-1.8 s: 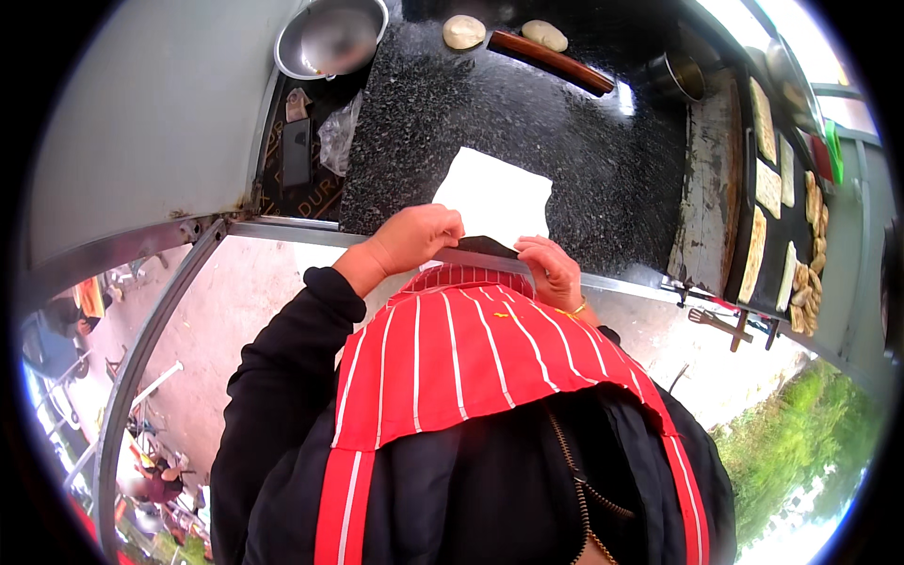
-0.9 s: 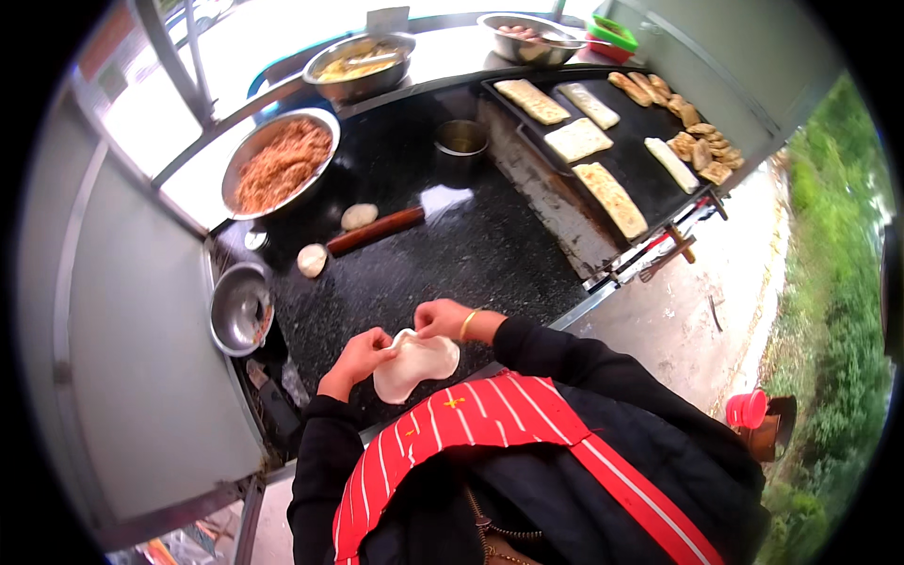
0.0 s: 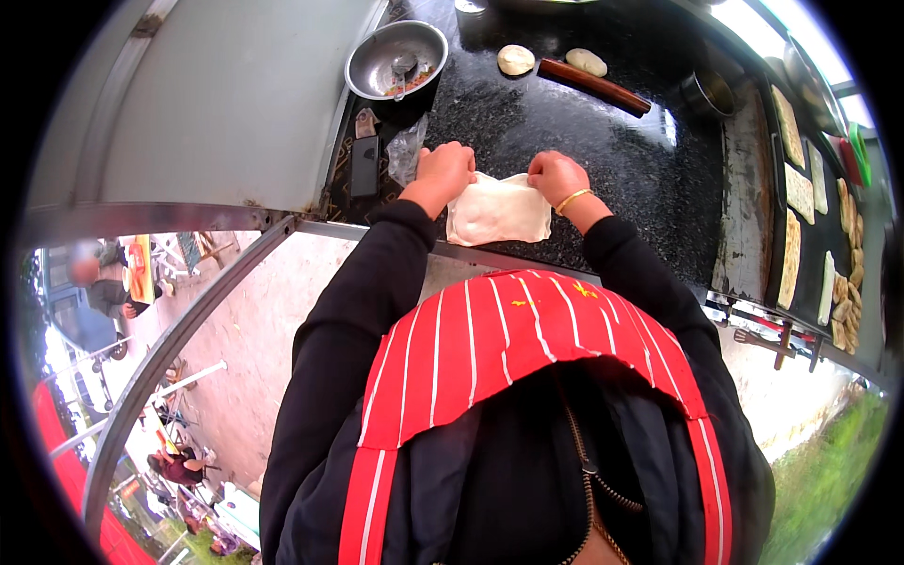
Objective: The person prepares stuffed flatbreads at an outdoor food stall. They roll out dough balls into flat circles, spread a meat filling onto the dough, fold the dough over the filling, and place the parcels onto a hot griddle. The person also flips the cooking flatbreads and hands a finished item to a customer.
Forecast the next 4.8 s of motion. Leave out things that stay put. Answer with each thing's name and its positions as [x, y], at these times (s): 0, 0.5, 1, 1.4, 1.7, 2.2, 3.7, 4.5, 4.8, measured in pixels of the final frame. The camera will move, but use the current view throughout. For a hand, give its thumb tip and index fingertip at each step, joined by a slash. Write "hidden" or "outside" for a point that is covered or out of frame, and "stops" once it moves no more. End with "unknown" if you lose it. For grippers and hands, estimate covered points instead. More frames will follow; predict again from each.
folded stuffed dough parcel: [499, 210] [502, 213] [519, 215] [493, 222] [474, 206] [519, 204] [826, 211] [833, 216] [833, 216]
left hand: [472, 179]/[467, 171] [492, 225]/[491, 195] [530, 204]/[526, 180] [507, 210]/[510, 192] [412, 175]/[418, 169] [470, 187]/[496, 179] [824, 210]/[821, 195] [667, 254]/[666, 258] [584, 263]/[587, 263]
right hand: [537, 176]/[537, 172] [519, 229]/[519, 190] [572, 184]/[567, 179] [520, 200]/[497, 192] [481, 192]/[463, 183] [539, 213]/[539, 192] [819, 243]/[821, 231] [780, 318]/[775, 306] [724, 276]/[719, 262]

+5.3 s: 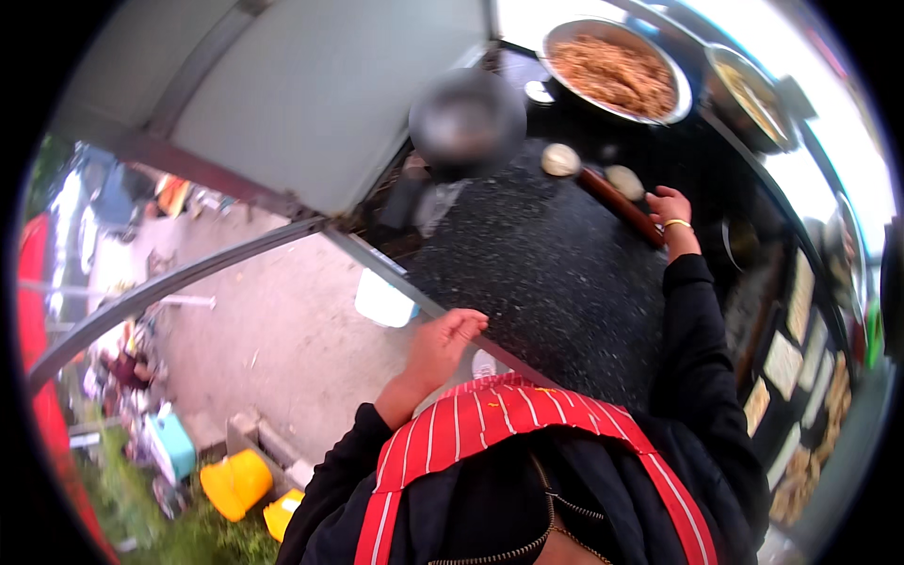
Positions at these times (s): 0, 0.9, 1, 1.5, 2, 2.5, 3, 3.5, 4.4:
piece of white dough: [624, 182] [550, 257] [551, 261] [493, 291] [537, 256] [527, 280] [489, 279] [401, 285] [463, 285]
left hand: [474, 322]/[481, 320] [536, 209]/[572, 197] [523, 216]/[555, 194] [486, 238]/[551, 232] [551, 230]/[553, 198] [535, 292]/[541, 255] [490, 288]/[483, 276] [404, 280]/[405, 270] [455, 278]/[454, 262]
right hand: [643, 193]/[650, 189] [580, 211]/[582, 170] [563, 229]/[571, 178] [474, 289]/[530, 208] [661, 225]/[669, 205] [711, 236]/[723, 245] [548, 312]/[573, 268] [555, 300]/[587, 267] [560, 232]/[596, 211]

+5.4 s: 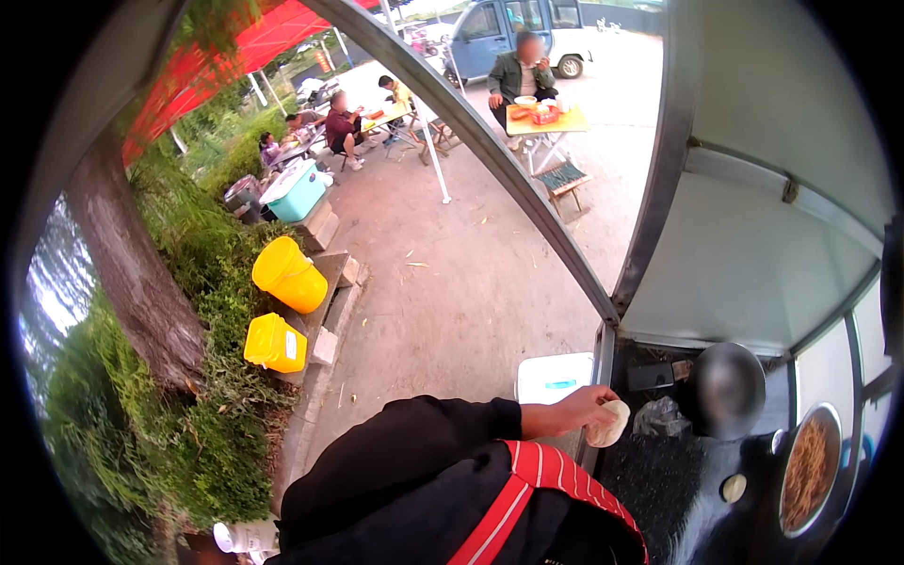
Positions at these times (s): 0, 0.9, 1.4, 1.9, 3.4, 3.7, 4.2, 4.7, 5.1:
piece of white dough: [607, 422] [642, 436] [663, 476] [663, 502] [651, 526] [645, 530] [647, 521] [649, 525] [643, 518]
left hand: [621, 424]/[627, 408] [646, 453]/[650, 442] [659, 473]/[686, 459] [677, 495]/[680, 492] [617, 541]/[659, 517] [639, 533]/[677, 513] outside/[660, 559] [628, 534]/[669, 523] [597, 550]/[626, 555]
right hand: [650, 524]/[682, 521] [650, 487]/[683, 473] [655, 478]/[666, 466] [669, 512]/[670, 508] [632, 554]/[641, 548] [732, 544]/[753, 545] [733, 549]/[751, 543] [713, 562]/[723, 562] [719, 564]/[739, 564]

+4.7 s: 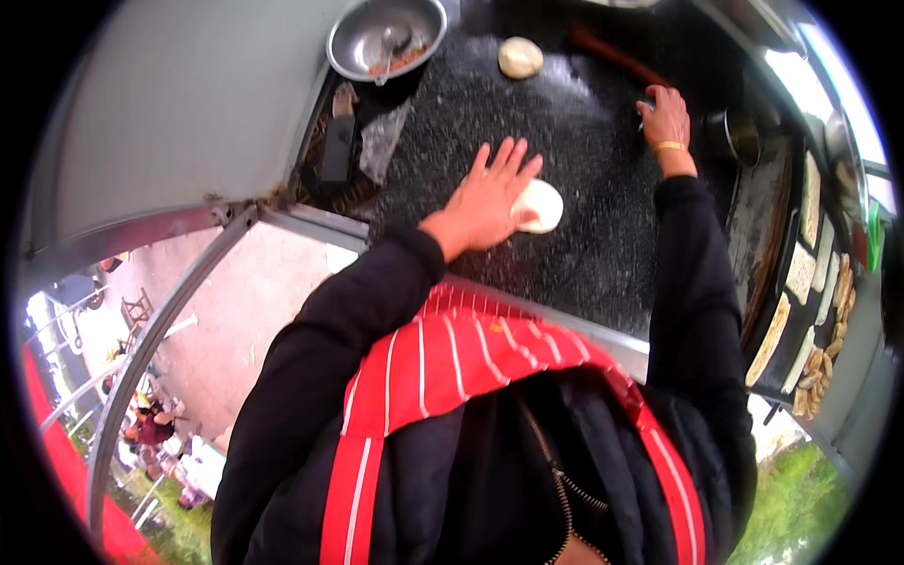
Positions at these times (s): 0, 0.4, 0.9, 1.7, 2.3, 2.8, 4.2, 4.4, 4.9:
piece of white dough: [525, 205] [515, 204] [519, 201] [525, 210] [524, 207] [546, 229] [559, 228] [558, 243] [591, 255]
brown wooden rolling pin: [621, 61] [613, 67] [559, 165] [535, 210] [505, 223] [553, 239] [527, 236] [602, 261] [662, 275]
left hand: [532, 230]/[535, 170] [541, 272]/[565, 232] [512, 188]/[505, 137] [509, 194]/[511, 150] [485, 207]/[508, 180] [550, 224]/[583, 198] [502, 209]/[540, 198] [617, 255]/[652, 236] [679, 280]/[711, 269]
right hand: [634, 105]/[641, 92] [643, 95]/[657, 71] [586, 205]/[594, 177] [562, 203]/[582, 178] [497, 275]/[524, 245] [515, 282]/[549, 259] [480, 262]/[525, 242] [554, 283]/[589, 275] [609, 284]/[637, 279]

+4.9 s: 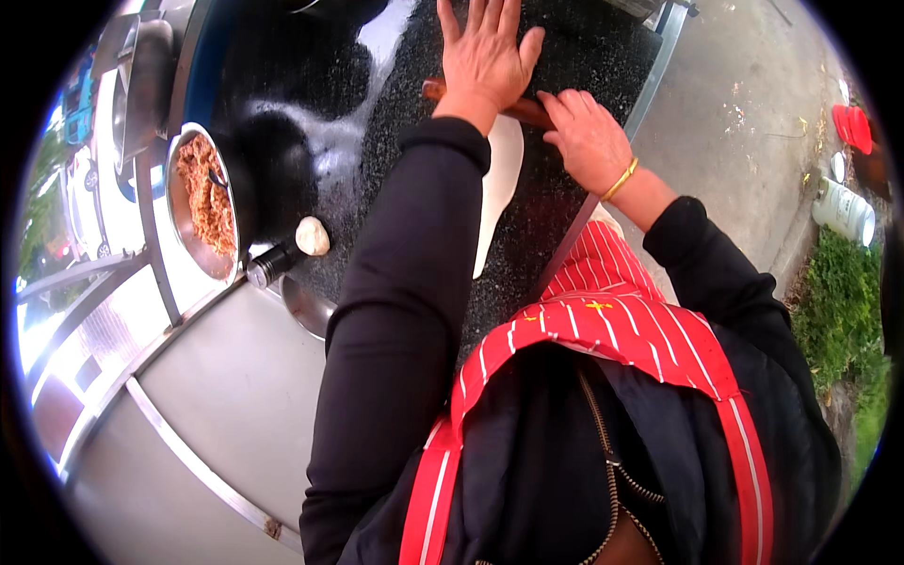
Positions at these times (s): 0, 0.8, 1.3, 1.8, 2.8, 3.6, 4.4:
piece of white dough: [494, 184] [480, 199] [468, 223] [459, 234] stops
brown wooden rolling pin: [503, 106] [463, 267] [461, 277] [447, 319] [414, 252] [488, 255] [445, 205]
left hand: [538, 33]/outside [487, 210]/[453, 166] [451, 236]/[424, 195] [450, 342]/[433, 321] [355, 250]/[321, 259] [485, 298]/[461, 279] [394, 210]/[351, 224]
right hand: [550, 133]/[541, 95] [507, 286]/[493, 255] [503, 295]/[481, 266] [505, 313]/[466, 305] [388, 208]/[351, 188] [524, 205]/[487, 208] [419, 152]/[378, 134]

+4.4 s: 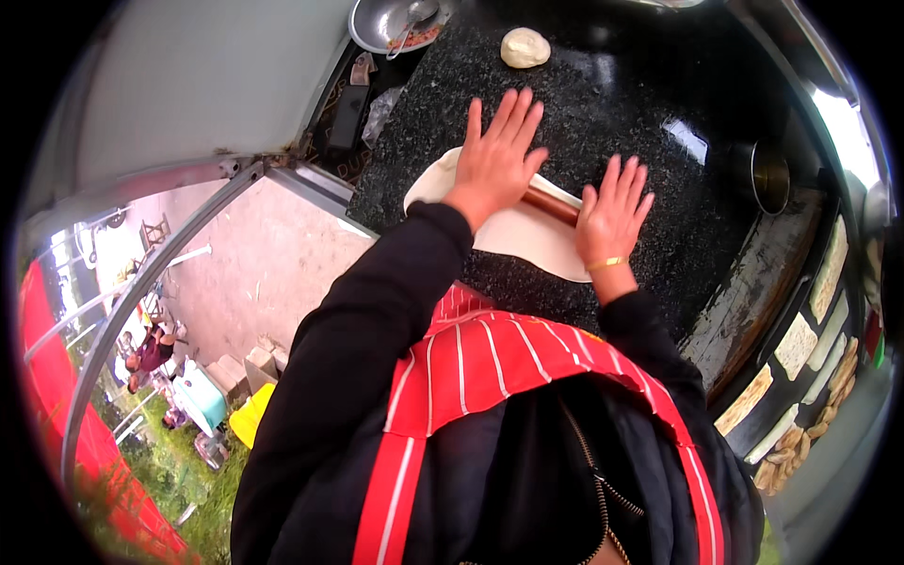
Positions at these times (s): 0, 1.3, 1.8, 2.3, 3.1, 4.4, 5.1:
brown wooden rolling pin: [540, 201] [539, 229] [527, 246] [444, 286] [544, 262] [600, 199] [578, 235]
left hand: [543, 150]/[539, 103] [511, 229]/[521, 199] [485, 248]/[504, 236] [393, 276]/[392, 273] [501, 258]/[498, 241] [599, 126]/[598, 85] [565, 211]/[574, 174]
right hand: [590, 185]/[619, 155] [628, 200]/[635, 186] [572, 260]/[568, 238] [518, 235]/[520, 206] [579, 297]/[590, 277] [644, 173]/[665, 158] [622, 233]/[646, 212]

